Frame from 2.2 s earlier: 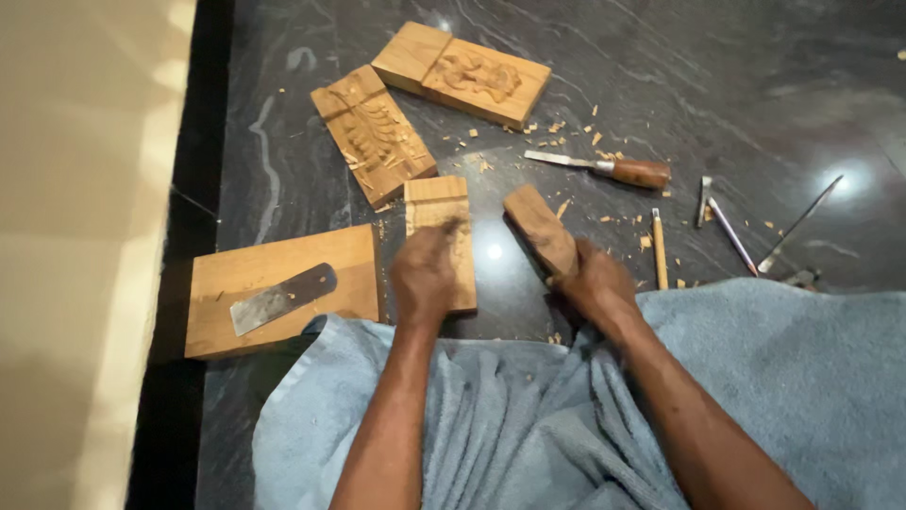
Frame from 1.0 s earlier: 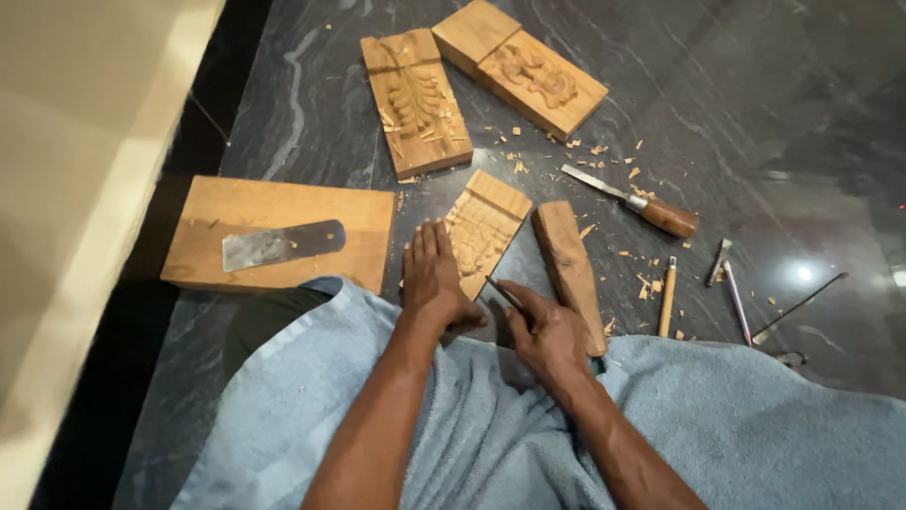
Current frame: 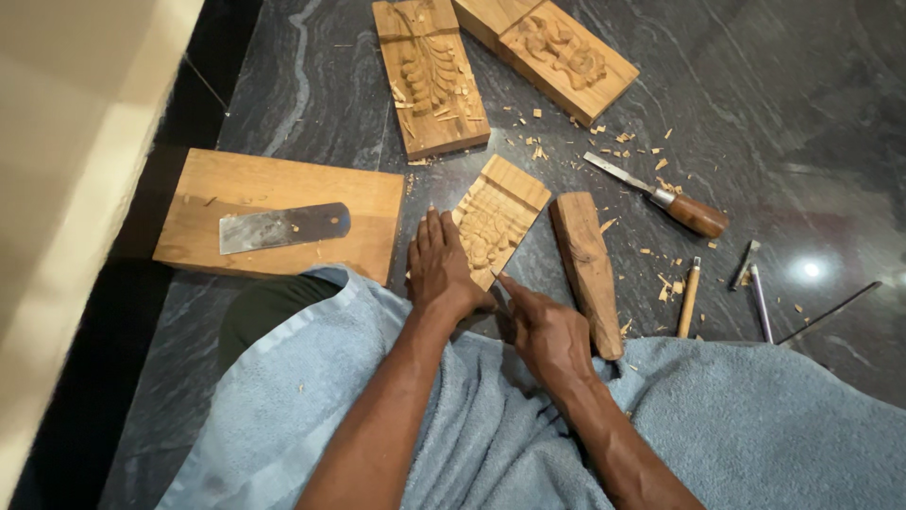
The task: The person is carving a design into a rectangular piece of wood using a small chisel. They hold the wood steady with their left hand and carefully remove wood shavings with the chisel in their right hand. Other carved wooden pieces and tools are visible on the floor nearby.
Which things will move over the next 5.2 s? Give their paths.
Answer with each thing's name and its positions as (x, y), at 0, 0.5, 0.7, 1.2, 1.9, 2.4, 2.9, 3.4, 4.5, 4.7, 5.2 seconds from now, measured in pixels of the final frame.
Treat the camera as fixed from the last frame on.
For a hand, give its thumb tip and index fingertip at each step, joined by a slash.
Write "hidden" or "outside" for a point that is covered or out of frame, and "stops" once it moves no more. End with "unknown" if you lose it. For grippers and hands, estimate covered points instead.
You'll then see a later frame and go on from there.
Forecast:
small metal carving chisel: (501, 282) (521, 286) (503, 280) (494, 282) (492, 279) (514, 274) (490, 277) (491, 276) (491, 268) (492, 264) (492, 282)
left hand: (494, 305)/(442, 209) (484, 305)/(443, 206) (483, 304)/(443, 204) (487, 302)/(438, 205) (491, 291)/(437, 206) (487, 287)/(441, 202) (489, 292)/(439, 202) (488, 283)/(440, 201) (484, 288)/(439, 201) (484, 286)/(440, 201) (485, 296)/(439, 199)
right hand: (522, 313)/(503, 275) (527, 308)/(527, 276) (524, 320)/(506, 277) (515, 313)/(499, 276) (511, 308)/(495, 277) (520, 287)/(517, 259) (512, 308)/(495, 270) (510, 308)/(491, 277) (514, 291)/(495, 267) (522, 294)/(494, 265) (507, 315)/(495, 278)

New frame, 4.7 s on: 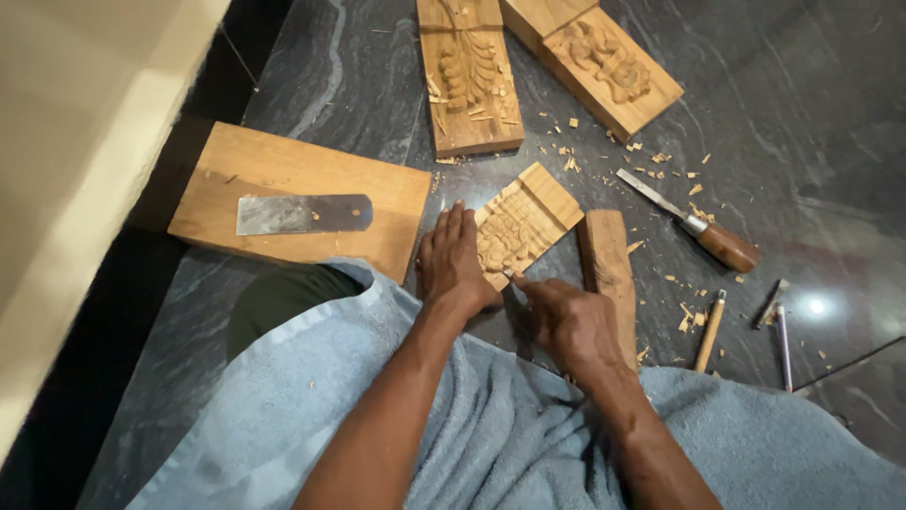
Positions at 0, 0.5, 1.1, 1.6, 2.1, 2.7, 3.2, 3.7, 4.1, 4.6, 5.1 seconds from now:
small metal carving chisel: (515, 279) (513, 297) (509, 297) (509, 293) (511, 293) (527, 291) (509, 294) (519, 283) (513, 289) (509, 290) (519, 288)
right hand: (542, 314)/(518, 280) (524, 333)/(517, 293) (518, 324)/(510, 294) (523, 323)/(509, 286) (522, 324)/(510, 289) (537, 311)/(530, 281) (520, 324)/(510, 291) (525, 299)/(521, 278) (529, 319)/(518, 283) (523, 315)/(512, 283) (534, 311)/(526, 284)

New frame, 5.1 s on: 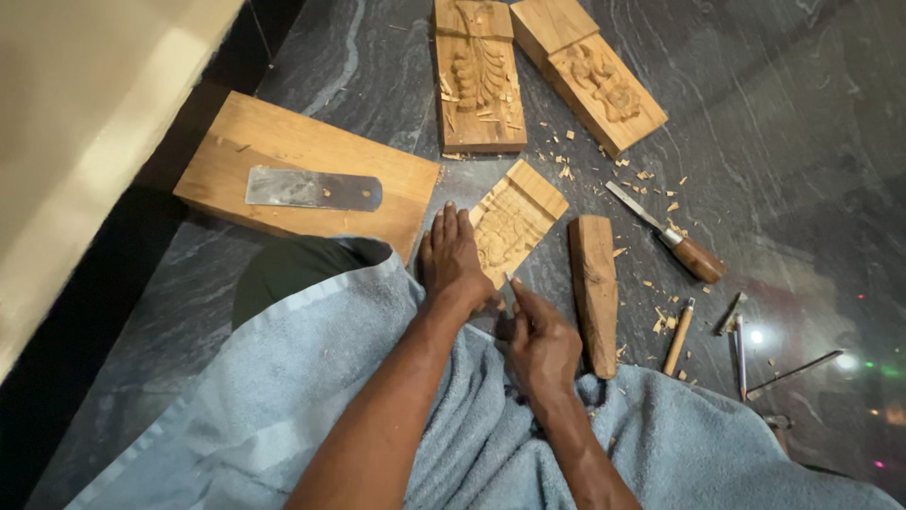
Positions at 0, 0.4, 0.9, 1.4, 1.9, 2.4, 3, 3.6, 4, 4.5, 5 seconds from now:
pale partly carved wood block: (507, 228) (504, 228) (505, 226) (504, 231) (507, 233) (510, 233) (509, 231) (509, 234) (511, 233) (508, 241) (513, 245)
small metal carving chisel: (511, 289) (499, 285) (501, 282) (503, 289) (507, 284) (511, 285) (540, 289) (513, 282) (515, 274) (547, 283) (510, 307)
left hand: (498, 302)/(459, 208) (498, 296)/(457, 208) (498, 291)/(458, 208) (492, 306)/(459, 208) (490, 303)/(462, 209) (493, 304)/(464, 209) (490, 305)/(464, 210) (489, 306)/(464, 209) (488, 308)/(466, 211) (484, 305)/(463, 211) (491, 320)/(464, 211)
right hand: (523, 313)/(518, 286) (510, 314)/(499, 284) (510, 300)/(507, 275) (518, 314)/(511, 284) (527, 315)/(512, 283) (530, 316)/(516, 289) (542, 298)/(541, 277) (532, 310)/(519, 283) (545, 303)/(524, 277) (558, 303)/(550, 271) (523, 316)/(513, 300)

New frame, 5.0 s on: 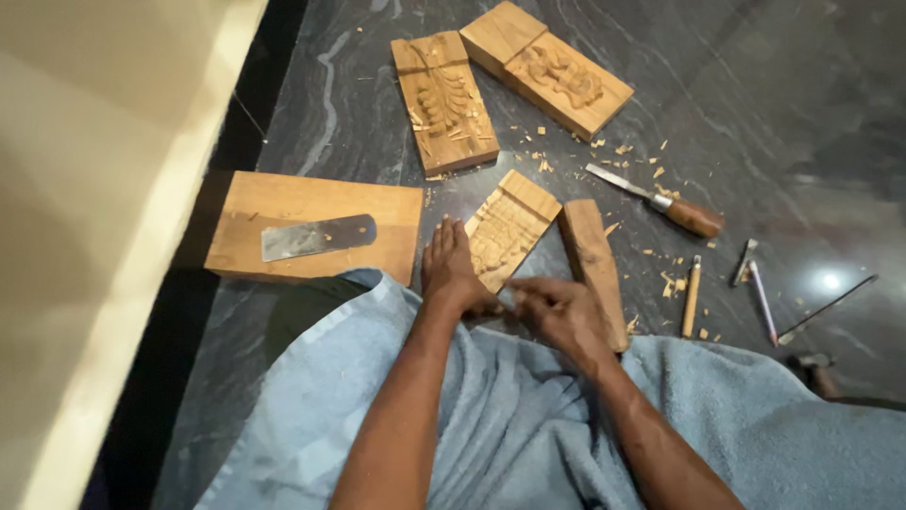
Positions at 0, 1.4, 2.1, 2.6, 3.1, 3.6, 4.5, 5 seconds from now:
pale partly carved wood block: (503, 237) (496, 226) (502, 214) stops
small metal carving chisel: (510, 293) (506, 270) (492, 269) (484, 267) (483, 269) (485, 273) (493, 267) (483, 275)
left hand: (499, 311)/(451, 216) (481, 292)/(445, 216) (491, 286)/(450, 203) (487, 279)/(449, 206) stops
right hand: (523, 299)/(512, 287) (520, 293)/(510, 268) (506, 294)/(496, 266) (500, 284)/(486, 259) (498, 289)/(483, 262) (503, 300)/(487, 269) (507, 292)/(495, 263) (496, 295)/(481, 270)

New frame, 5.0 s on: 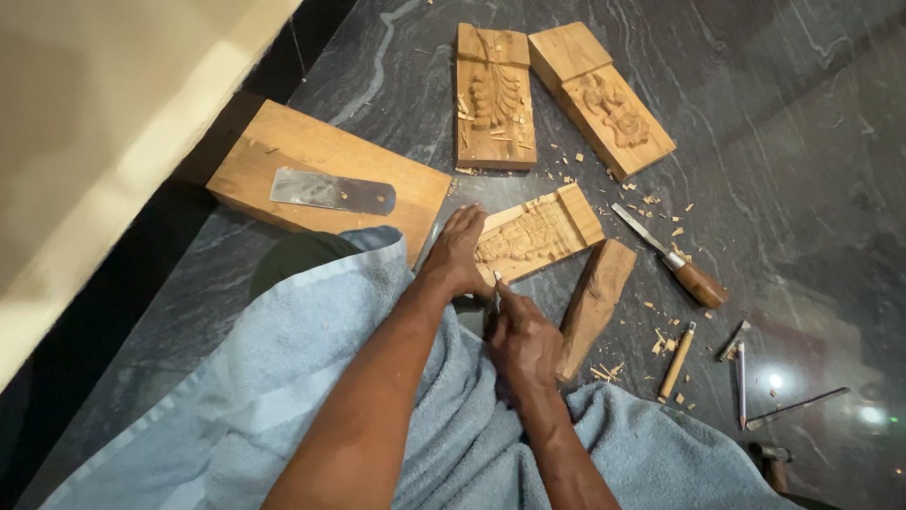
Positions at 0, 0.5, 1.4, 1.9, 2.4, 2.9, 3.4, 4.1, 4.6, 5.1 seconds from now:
small metal carving chisel: (498, 289) (496, 285) (504, 291) (499, 269) (496, 288) (496, 271) (500, 290) (499, 283) (499, 278) (495, 285)

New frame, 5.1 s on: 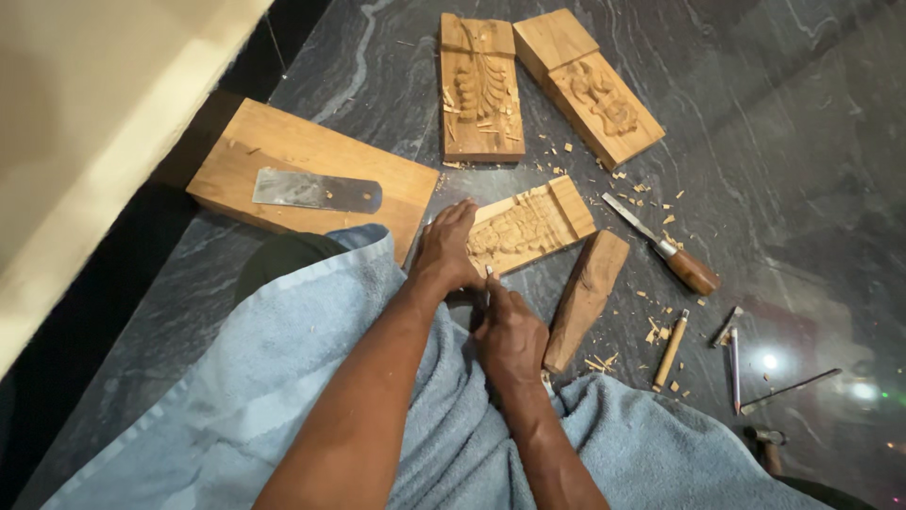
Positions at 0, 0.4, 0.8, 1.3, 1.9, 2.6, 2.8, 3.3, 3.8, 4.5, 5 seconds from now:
small metal carving chisel: (488, 280) (490, 269) (493, 287) (496, 277) (505, 287) (493, 272) (510, 277) (498, 288) (494, 272) (497, 286) (496, 264)
right hand: (492, 310)/(491, 278) (493, 293)/(489, 268) (501, 316)/(499, 285) (497, 306)/(496, 275) (509, 319)/(508, 285) (489, 303)/(493, 275) (516, 296)/(512, 272) (503, 317)/(500, 283) (492, 304)/(493, 273) (500, 310)/(501, 280) (495, 297)/(496, 268)

